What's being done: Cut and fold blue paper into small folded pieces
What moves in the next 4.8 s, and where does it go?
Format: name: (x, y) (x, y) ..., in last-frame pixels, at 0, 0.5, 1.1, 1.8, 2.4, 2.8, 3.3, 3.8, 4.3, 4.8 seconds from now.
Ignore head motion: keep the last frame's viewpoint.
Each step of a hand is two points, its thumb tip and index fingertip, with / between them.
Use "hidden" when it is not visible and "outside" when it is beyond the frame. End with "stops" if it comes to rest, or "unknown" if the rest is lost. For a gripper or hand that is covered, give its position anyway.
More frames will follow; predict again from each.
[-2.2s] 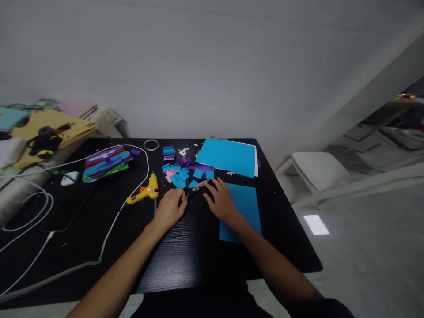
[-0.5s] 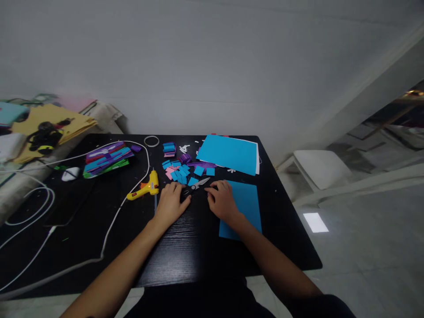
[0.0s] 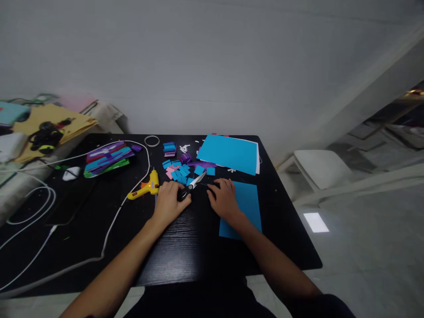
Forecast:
black-handled scissors: (191, 186) (176, 181) (157, 181) (161, 180) (165, 181) (168, 183) (195, 197) (196, 196) (194, 189) (192, 190)
blue paper sheet: (240, 210) (240, 210) (240, 210) (240, 210) (240, 210) (240, 210) (240, 210) (239, 210) (233, 216) (228, 229)
left hand: (203, 197)/(199, 195) (189, 187)/(193, 191) (169, 177)/(177, 181) (175, 178)/(181, 181) (180, 180)/(186, 185) (185, 183)/(192, 190) (211, 208)/(210, 202) (211, 204)/(213, 199) (207, 196)/(211, 192) (196, 186)/(199, 178)
right hand: (224, 193)/(220, 189) (214, 194)/(214, 199) (192, 241)/(188, 219) (232, 183)/(227, 182) (237, 178)/(237, 180) (243, 173)/(238, 172) (241, 194)/(242, 185) (239, 202)/(246, 187) (233, 209)/(238, 191) (223, 207)/(222, 195)

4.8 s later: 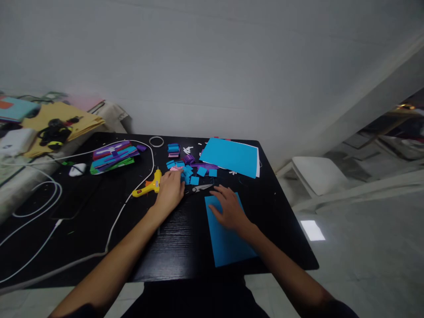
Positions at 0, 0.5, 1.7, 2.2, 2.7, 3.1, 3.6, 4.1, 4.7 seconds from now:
small blue paper squares: (195, 180) (194, 182) (197, 174) (197, 185) (197, 190) (194, 210) stops
left hand: (199, 186)/(202, 178) (199, 184)/(199, 184) (196, 183)/(195, 178) (202, 187)/(200, 182) (211, 195)/(209, 192) (200, 185)/(204, 177) (207, 187)/(208, 177) (214, 201)/(213, 190) (215, 201)/(211, 200)
right hand: (225, 207)/(223, 196) (208, 188)/(205, 185) (212, 179)/(211, 174) (215, 183)/(212, 187) (211, 199)/(211, 197) (213, 212)/(210, 207) (219, 195)/(218, 193) (218, 198)/(221, 198) (219, 199)/(220, 199)

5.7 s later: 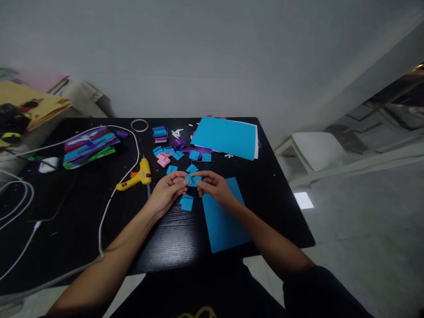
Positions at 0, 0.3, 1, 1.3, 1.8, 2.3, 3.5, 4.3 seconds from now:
left hand: (206, 184)/(202, 179) (206, 185)/(202, 175) (208, 190)/(203, 187) stops
right hand: (210, 187)/(208, 179) (211, 185)/(212, 177) (211, 190)/(208, 190) (211, 189)/(208, 189) (212, 186)/(210, 184) (210, 190)/(205, 187) (212, 187)/(210, 182) (209, 190)/(210, 186)

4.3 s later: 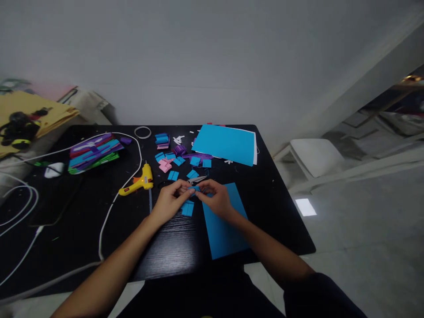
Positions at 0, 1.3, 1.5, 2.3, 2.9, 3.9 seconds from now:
left hand: (208, 194)/(206, 192) (207, 194)/(206, 193) (205, 195)/(205, 193) (209, 193)/(207, 198) (210, 194)/(205, 203) (208, 192)/(205, 203)
right hand: (209, 195)/(211, 191) (210, 195)/(210, 192) (212, 190)/(209, 190) (208, 193)/(211, 197) (209, 195)/(214, 205) (208, 193)/(214, 205)

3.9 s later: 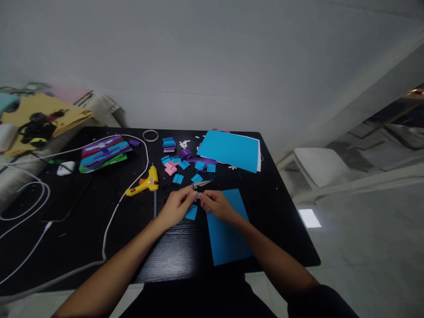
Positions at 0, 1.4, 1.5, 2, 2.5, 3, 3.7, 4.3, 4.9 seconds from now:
small folded blue paper piece: (198, 196) (200, 198) (200, 198) (201, 195) (199, 193) (198, 196) (199, 198) (194, 180) (183, 141)
left hand: (212, 196)/(208, 207) (215, 199)/(213, 209) (215, 199)/(213, 208) (215, 197)/(212, 207) (214, 196)/(206, 205) (214, 198)/(209, 208) (214, 198)/(214, 200) (212, 184)/(209, 188) (201, 142)/(198, 138)

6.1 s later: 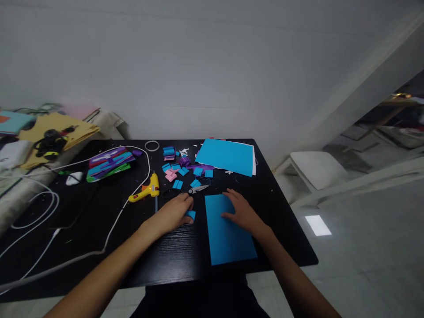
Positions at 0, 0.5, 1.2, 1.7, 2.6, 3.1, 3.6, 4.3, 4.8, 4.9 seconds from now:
small blue paper squares: (191, 215) (190, 185) (195, 180) stops
left hand: (204, 223)/(205, 216) (205, 186)/(206, 187) (206, 181)/(205, 180) (209, 180)/(209, 179) (206, 181)/(206, 180) stops

